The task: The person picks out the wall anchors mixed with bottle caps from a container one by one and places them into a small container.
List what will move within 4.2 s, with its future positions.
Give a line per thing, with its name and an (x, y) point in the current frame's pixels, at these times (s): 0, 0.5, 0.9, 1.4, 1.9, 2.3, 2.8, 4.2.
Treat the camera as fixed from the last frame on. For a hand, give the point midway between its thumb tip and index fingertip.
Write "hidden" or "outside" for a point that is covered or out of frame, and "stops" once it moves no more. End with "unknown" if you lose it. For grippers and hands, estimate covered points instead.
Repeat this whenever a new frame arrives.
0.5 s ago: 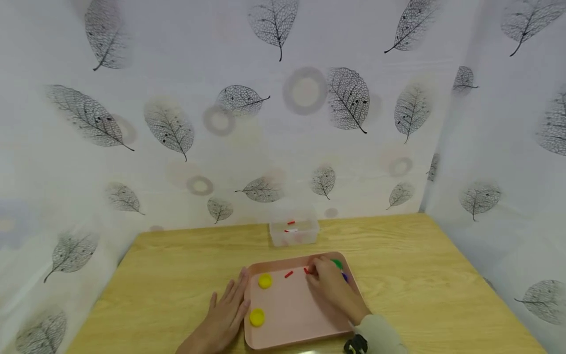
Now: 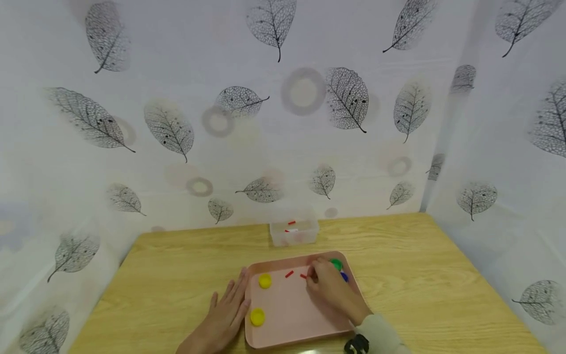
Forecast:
red wall anchor: (304, 276) (305, 270) (306, 264) (307, 249) (305, 229) (299, 223) (295, 216) hidden
right hand: (308, 279) (310, 274) (311, 268) (313, 252) (310, 233) (303, 227) (299, 219) (297, 228)

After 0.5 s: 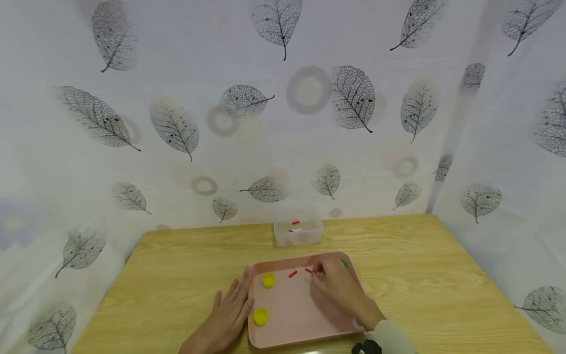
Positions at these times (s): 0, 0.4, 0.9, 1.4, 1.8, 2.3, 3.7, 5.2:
red wall anchor: (309, 270) (310, 264) (311, 249) (309, 229) (303, 223) (299, 216) hidden hidden
right hand: (314, 275) (315, 269) (318, 252) (314, 234) (308, 227) (304, 219) (302, 228) (296, 282)

